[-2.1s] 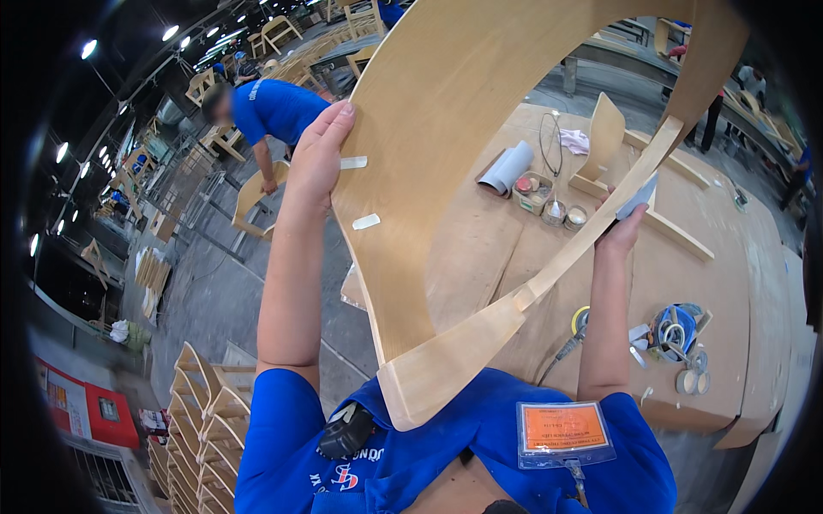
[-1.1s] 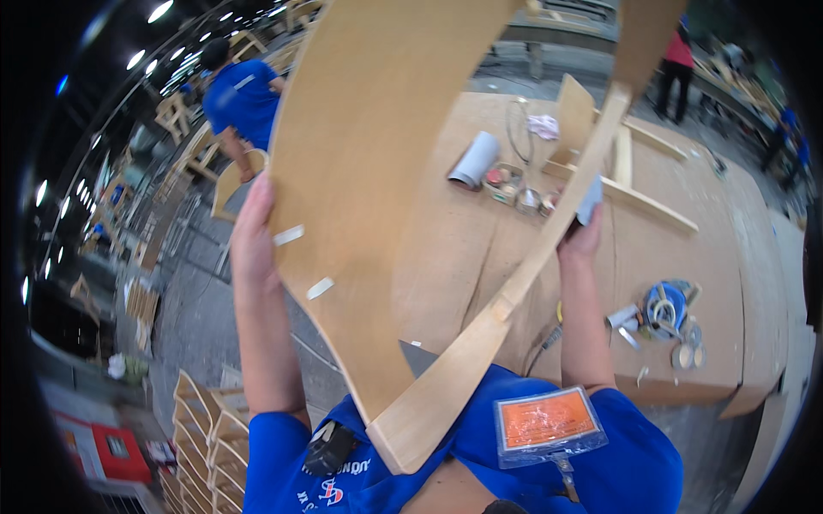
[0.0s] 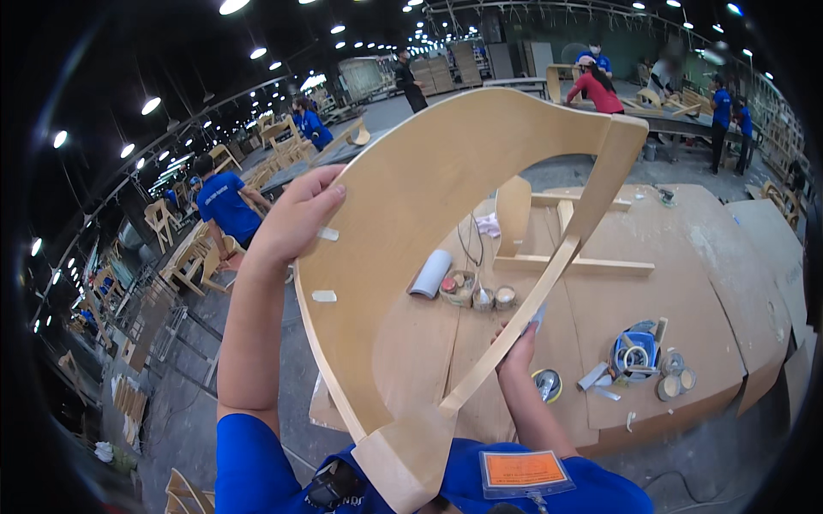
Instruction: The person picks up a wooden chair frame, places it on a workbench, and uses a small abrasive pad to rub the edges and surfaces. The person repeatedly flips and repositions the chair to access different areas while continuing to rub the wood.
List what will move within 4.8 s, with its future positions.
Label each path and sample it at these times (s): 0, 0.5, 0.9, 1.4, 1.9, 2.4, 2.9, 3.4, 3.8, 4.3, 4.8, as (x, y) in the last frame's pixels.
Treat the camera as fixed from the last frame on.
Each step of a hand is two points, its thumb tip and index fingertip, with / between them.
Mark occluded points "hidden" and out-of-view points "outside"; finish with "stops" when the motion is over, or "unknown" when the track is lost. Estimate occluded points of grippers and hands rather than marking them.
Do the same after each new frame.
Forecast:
wooden chair frame with curved backrest: (418, 206) (371, 218) (373, 278) (335, 250) (355, 233) (301, 238) (316, 271) (352, 238) (345, 241) (285, 221) (301, 236)
pale blue half-round sandpaper: (538, 316) (553, 225) (524, 245) (514, 234) (526, 257) (569, 316) (575, 376) stops
small white tape strip: (328, 234) (330, 294) (360, 375) (300, 332) (303, 326) (250, 352) (263, 349) (291, 335) (296, 331) hidden hidden
left hand: (337, 194)/(350, 175) (318, 256)/(325, 243) (335, 346)/(340, 343) (274, 288)/(279, 271) (313, 178)/(314, 157) (251, 198)/(252, 187) (269, 184)/(267, 166) (315, 179)/(321, 155) (300, 178)/(289, 155) (238, 185)/(235, 173) unknown
right hand: (537, 322)/(506, 320) (557, 227)/(544, 227) (536, 243)/(525, 246) (522, 241)/(498, 246) (534, 260)/(510, 260) (573, 314)/(572, 310) (572, 328)/(583, 325) (318, 343)/(300, 332) (314, 327)/(310, 321) (603, 403)/(605, 402) (614, 396)/(616, 393)

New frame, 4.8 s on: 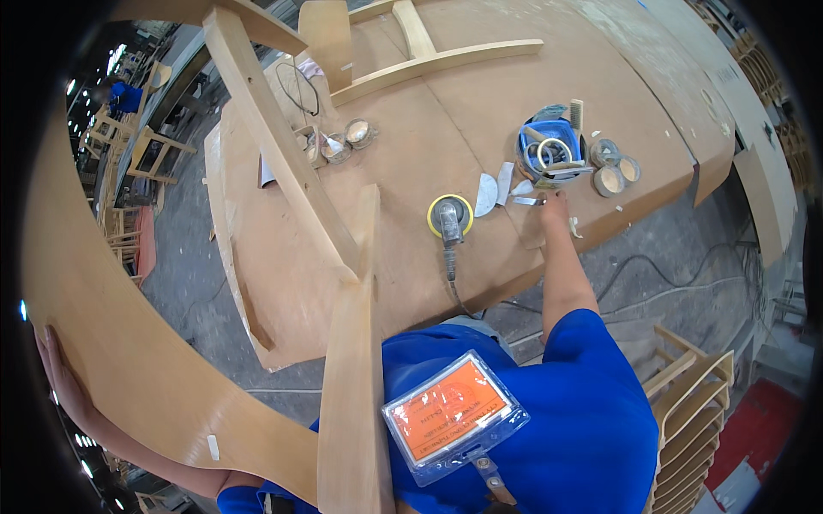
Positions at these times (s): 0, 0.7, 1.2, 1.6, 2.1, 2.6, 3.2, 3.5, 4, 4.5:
wooden chair frame with curved backrest: (105, 280) (127, 298) (119, 330) (142, 373) (142, 396) (145, 399) stops
thin metal scraper blade: (527, 200) (524, 152) (154, 461) (170, 480) (173, 474) (175, 471) (175, 472) (184, 488) stops
right hand: (546, 201)/(546, 195) (554, 140)/(555, 136) (177, 414)/(167, 418) (214, 434)/(195, 439) (216, 443)/(196, 444) (219, 438)/(195, 444) (217, 443)/(199, 443) (232, 454)/(210, 462) (240, 458)/(213, 460) (245, 459)/(213, 461)

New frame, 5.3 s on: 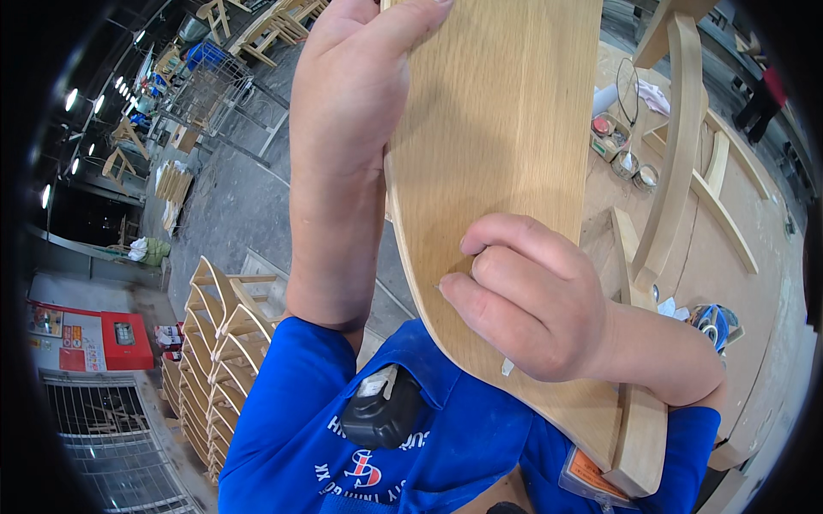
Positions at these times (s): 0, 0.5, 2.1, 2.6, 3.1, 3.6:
right hand: (464, 300)/(470, 290) (477, 316)/(455, 276) (469, 313)/(457, 281) (471, 313)/(458, 278) (465, 307)/(465, 287) (475, 317)/(460, 280)

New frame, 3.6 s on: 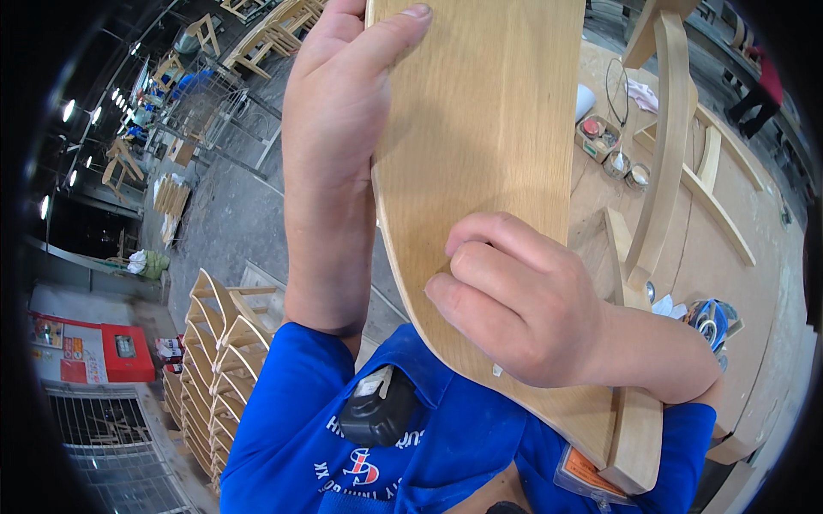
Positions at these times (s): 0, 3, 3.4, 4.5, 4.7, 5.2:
wooden chair frame with curved backrest: (486, 116) hidden (495, 112) (497, 107) (500, 92) (495, 90)
thin metal scraper blade: hidden hidden hidden (469, 320) (456, 287) (443, 280)
right hand: (463, 317)/(446, 282) (469, 317)/(450, 282) (468, 313)/(453, 286) (490, 337)/(475, 315) (479, 308)/(466, 286) (477, 312)/(459, 276)

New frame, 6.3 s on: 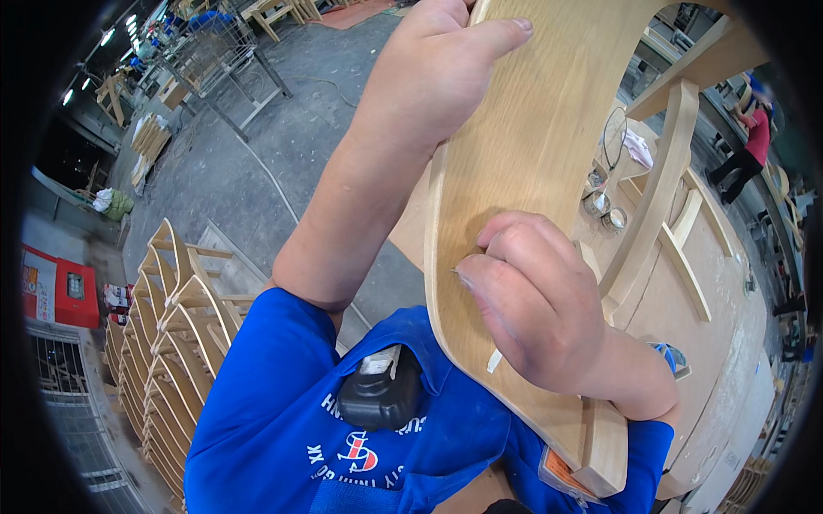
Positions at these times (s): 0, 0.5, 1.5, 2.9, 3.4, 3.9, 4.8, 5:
right hand: (481, 307)/(481, 266) (480, 299)/(470, 270) (482, 310)/(479, 280) (487, 301)/(479, 273) (487, 301)/(479, 273) (488, 294)/(479, 271) (479, 272)/(479, 254) (477, 275)/(476, 255)

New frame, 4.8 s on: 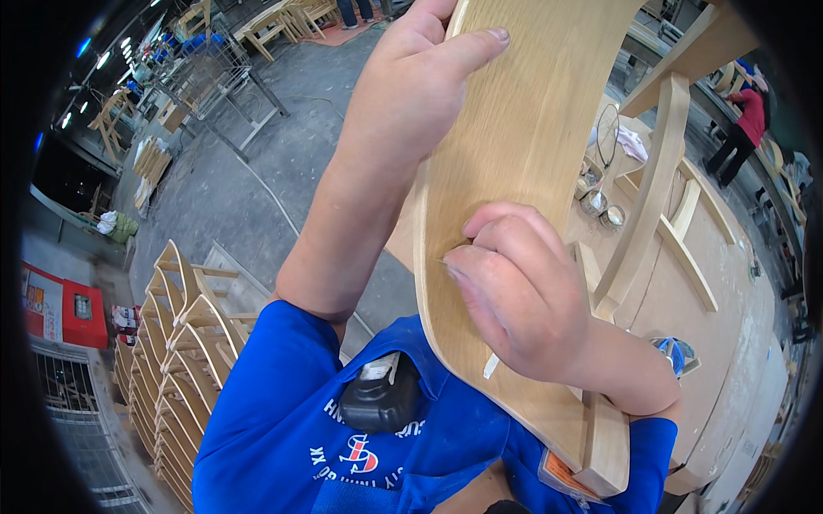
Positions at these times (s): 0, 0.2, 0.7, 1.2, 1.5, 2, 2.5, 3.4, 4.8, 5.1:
wooden chair frame with curved backrest: (527, 116) (529, 119) (523, 121) (525, 121) (526, 121) (526, 122) (525, 122) (527, 121) (539, 93) (522, 123)
thin metal scraper blade: (445, 262) (443, 263) (441, 268) (440, 267) (440, 264) (440, 264) (440, 264) (439, 263) hidden (505, 244)
left hand: (503, 29)/outside (503, 27)/outside (495, 26)/outside (498, 28)/outside (497, 29)/outside (502, 27)/outside (497, 25)/outside (504, 26)/outside (497, 38)/outside (485, 30)/outside
right hand: (464, 277)/(457, 258) (462, 279)/(455, 259) (462, 286)/(451, 262) (462, 285)/(453, 263) (461, 282)/(452, 260) (463, 281)/(455, 261) (463, 282)/(454, 259) (463, 287)/(458, 260) (461, 360)/(458, 342) (512, 275)/(510, 260)

